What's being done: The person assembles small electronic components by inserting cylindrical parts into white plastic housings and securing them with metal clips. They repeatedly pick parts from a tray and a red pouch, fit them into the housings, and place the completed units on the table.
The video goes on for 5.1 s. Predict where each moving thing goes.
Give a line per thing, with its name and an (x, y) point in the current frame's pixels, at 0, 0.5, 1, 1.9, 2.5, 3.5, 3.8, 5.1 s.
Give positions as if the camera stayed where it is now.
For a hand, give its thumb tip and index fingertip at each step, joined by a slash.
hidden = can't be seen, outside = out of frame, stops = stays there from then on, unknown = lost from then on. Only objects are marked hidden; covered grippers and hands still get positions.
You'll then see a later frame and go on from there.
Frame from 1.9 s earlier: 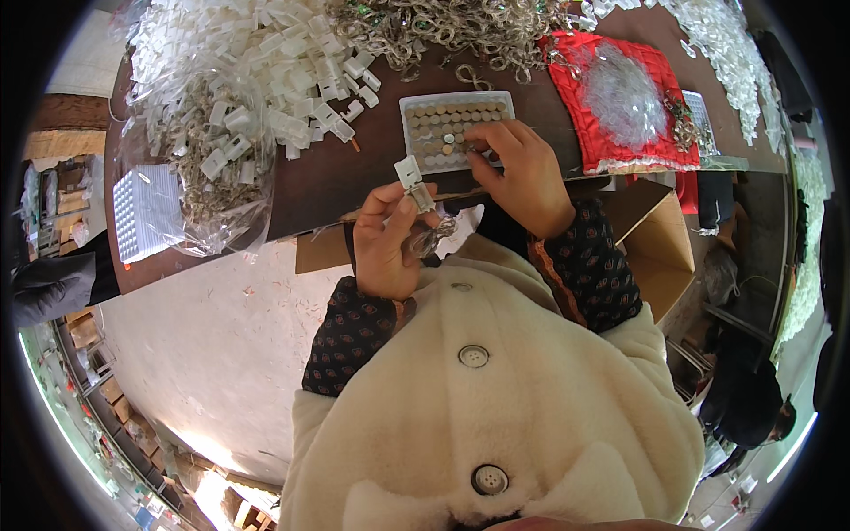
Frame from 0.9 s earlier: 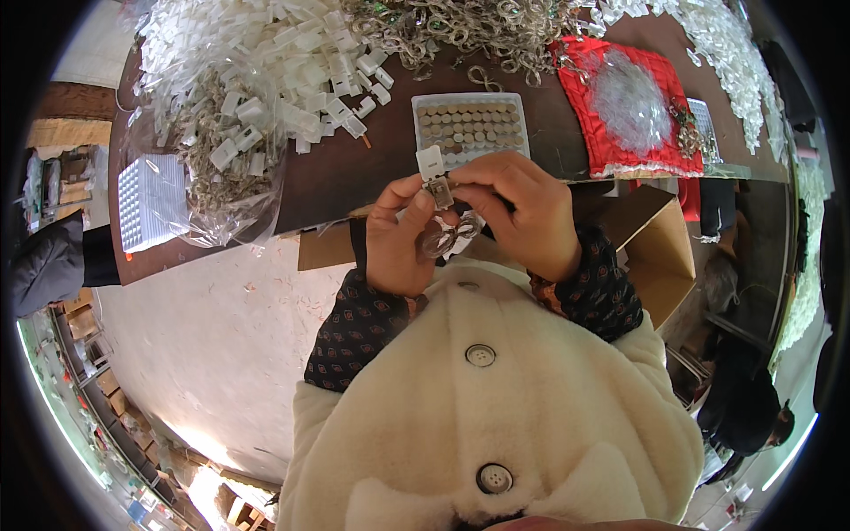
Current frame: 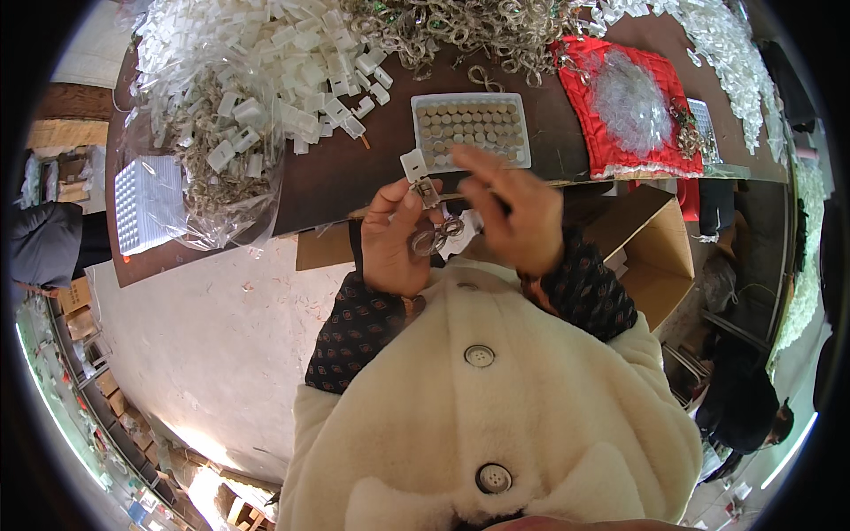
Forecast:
white plastic battery housing with wire light string: (421, 182) (422, 181) (421, 179) (437, 207) (442, 201) (476, 208) (475, 210) (382, 202)
left hand: (407, 198)/(409, 182) (404, 195)/(417, 184) (409, 199)/(417, 189) (403, 202)/(439, 181) (422, 192)/(447, 197) (458, 212)/(463, 196) (465, 217)/(459, 194) (357, 199)/(377, 186)
right hand: (470, 184)/(457, 162) (461, 170)/(455, 157) (448, 211)/(441, 189) (451, 219)/(446, 210) (595, 150)/(597, 135) (556, 187)/(557, 181) (502, 211)/(503, 198) (402, 163)/(405, 154)

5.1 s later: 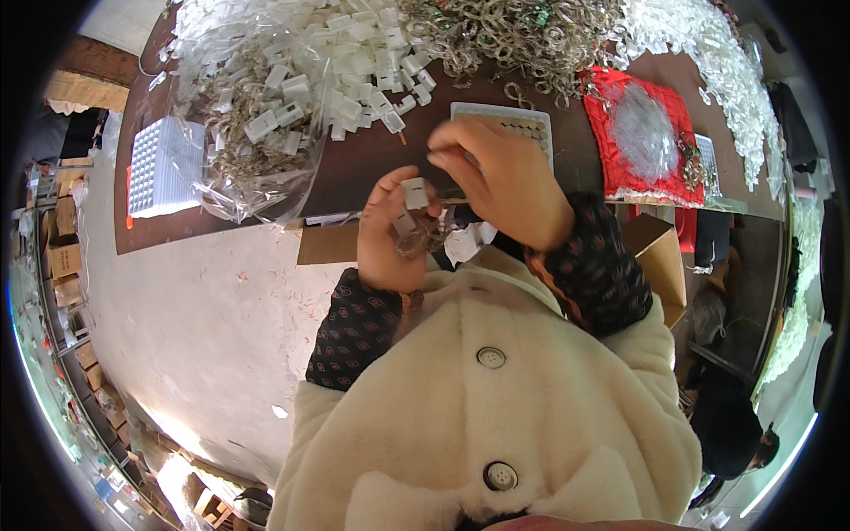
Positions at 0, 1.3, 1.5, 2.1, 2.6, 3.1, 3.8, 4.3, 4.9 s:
white hinged plastic battery housing: hidden (456, 191) (455, 190) (473, 198) (505, 242) (490, 221) (462, 208) (455, 203) (454, 195)
coiled wire light string with small circuit board: hidden hidden (580, 83) (638, 134) (530, 240) (530, 223) (493, 238) (482, 236) (482, 247)
left hand: (391, 190)/(410, 181) (455, 205)/(456, 191) (456, 208)/(458, 194) (471, 223)/(477, 206) (500, 269)/(505, 241) (488, 245)/(492, 218) (474, 229)/(468, 198) (467, 231)/(454, 205) (454, 218)/(441, 204)
right hand: (442, 161)/(446, 153) (593, 97)/(594, 83) (583, 93)/(583, 79) (632, 142)/(641, 124) (529, 254)/(532, 217) (525, 234)/(525, 203) (503, 224)/(503, 207) (497, 239)/(488, 216) (484, 226)/(487, 205)

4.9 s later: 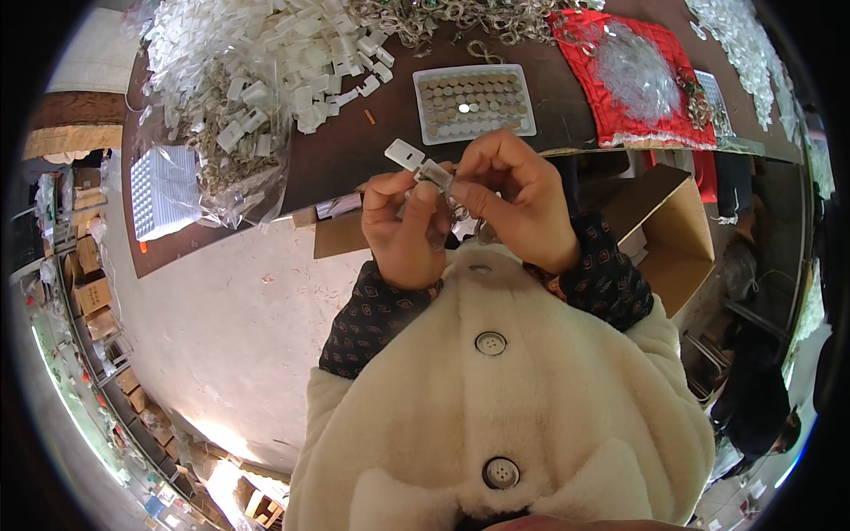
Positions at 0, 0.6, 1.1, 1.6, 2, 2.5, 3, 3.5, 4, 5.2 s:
white hinged plastic battery housing: (420, 165) (408, 159) (391, 159) (405, 155) (407, 153) (412, 155) (408, 155) (411, 158) stops
coiled wire light string with small circuit board: (458, 215) (445, 201) (430, 199) (440, 204) (440, 209) (443, 207) (435, 209) (435, 215) stops
left hand: (425, 189)/(409, 176) (408, 178)/(404, 167) (392, 178)/(386, 167) (400, 177)/(396, 162) (405, 181)/(400, 162) (404, 177)/(405, 163) (405, 181)/(402, 164) (412, 186)/(406, 170) (414, 189)/(411, 173) (405, 192)/(396, 172)
right hand: (458, 192)/(456, 170) (471, 145)/(459, 128) (456, 131)/(447, 115) (442, 153)/(434, 140) (441, 171)/(417, 157) (445, 167)/(414, 142) (436, 166)/(424, 153) (443, 179)/(434, 167) (447, 186)/(439, 176) (436, 183)/(425, 163)

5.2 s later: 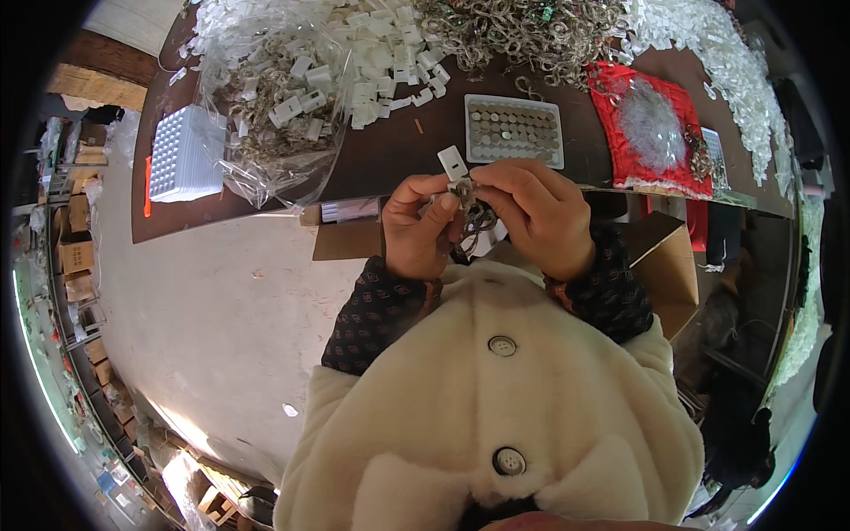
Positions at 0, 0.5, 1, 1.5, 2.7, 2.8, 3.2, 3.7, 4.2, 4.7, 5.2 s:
white hinged plastic battery housing: (458, 174) (455, 166) (442, 165) (446, 165) (467, 183) (467, 185) (476, 190) (485, 194) (490, 192) (515, 201) (502, 203)
coiled wire light string with small circuit board: (478, 226) (472, 221) (467, 214) (470, 219) (477, 243) (472, 250) (482, 252) (494, 244) (496, 243) (510, 246) (493, 246)
left hand: (448, 199)/(443, 179) (449, 193)/(446, 177) (433, 181)/(436, 171) (440, 187)/(438, 176) (446, 184)/(468, 167) (444, 178)/(462, 178) (447, 190)/(473, 185) (468, 188)/(490, 197) (474, 188)/(487, 185) (493, 196)/(502, 186) (492, 206)/(490, 191)
right hand: (484, 194)/(481, 174) (477, 199)/(464, 170) (493, 142)/(480, 127) (470, 175)/(465, 166) (485, 197)/(481, 186) (485, 195)/(481, 185) (489, 198)/(489, 189) (604, 166)/(606, 152) (627, 155)/(630, 150) (540, 204)/(528, 178) (529, 207)/(522, 193)

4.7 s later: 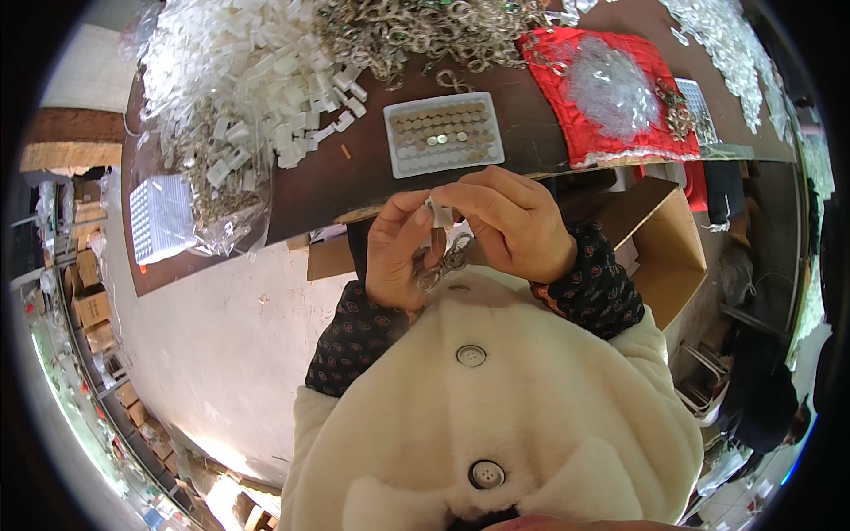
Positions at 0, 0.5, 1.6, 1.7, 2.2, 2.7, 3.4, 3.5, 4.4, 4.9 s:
white hinged plastic battery housing: (441, 215) (429, 220) (401, 219) (403, 219) (408, 220) hidden hidden hidden hidden hidden
coiled wire light string with small circuit board: (448, 262) (429, 265) (417, 256) (418, 257) (428, 251) hidden hidden hidden hidden hidden
coiled wire light string with small circuit board: hidden hidden (508, 98) (508, 98) (538, 105) (476, 152) (408, 191) (416, 188) (422, 182) (420, 179)
white hinged plastic battery housing: hidden hidden hidden hidden hidden hidden hidden hidden (416, 197) (399, 188)
left hand: (420, 213)/(430, 199) (422, 223)/(418, 208) (396, 212)/(403, 199) (399, 212)/(406, 200) (408, 215)/(411, 203) (206, 135)/(178, 123) (389, 183)/(404, 183) (369, 160)/(365, 152) (404, 216)/(413, 200) (412, 206)/(397, 177)
right hand: (471, 212)/(440, 192) (458, 218)/(442, 208) (516, 107)/(520, 101) (529, 125)/(535, 115) (529, 103)/(531, 90) (487, 153)/(481, 141) (437, 194)/(422, 176) stops

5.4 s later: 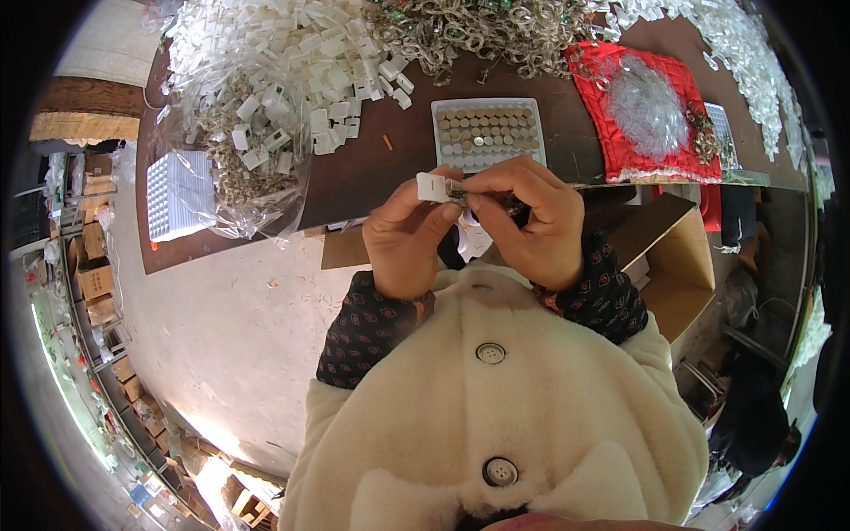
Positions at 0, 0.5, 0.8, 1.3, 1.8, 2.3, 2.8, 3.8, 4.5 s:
coiled wire light string with small circuit board: (461, 195) (451, 205) (447, 212) (443, 211) (445, 219) (446, 226) (473, 227) (482, 234) (481, 234)
white hinged plastic battery housing: (440, 189) (428, 187) (426, 192) (428, 191) (420, 186) (422, 184) (447, 181) (467, 184) (464, 183)
left hand: (453, 210)/(444, 176) (443, 213)/(427, 190) (439, 220)/(421, 202) (435, 217)/(413, 201) (417, 213)/(408, 195) (416, 205)/(415, 189) (434, 202)/(437, 185) (452, 204)/(456, 190) (451, 207)/(453, 190)
right hand: (481, 198)/(474, 187) (471, 215)/(458, 196) (467, 220)/(451, 198) (460, 222)/(452, 192) (449, 221)/(450, 186) (534, 158)/(530, 143) (526, 163)/(523, 150) (514, 189)/(505, 169) (490, 192)/(485, 185)

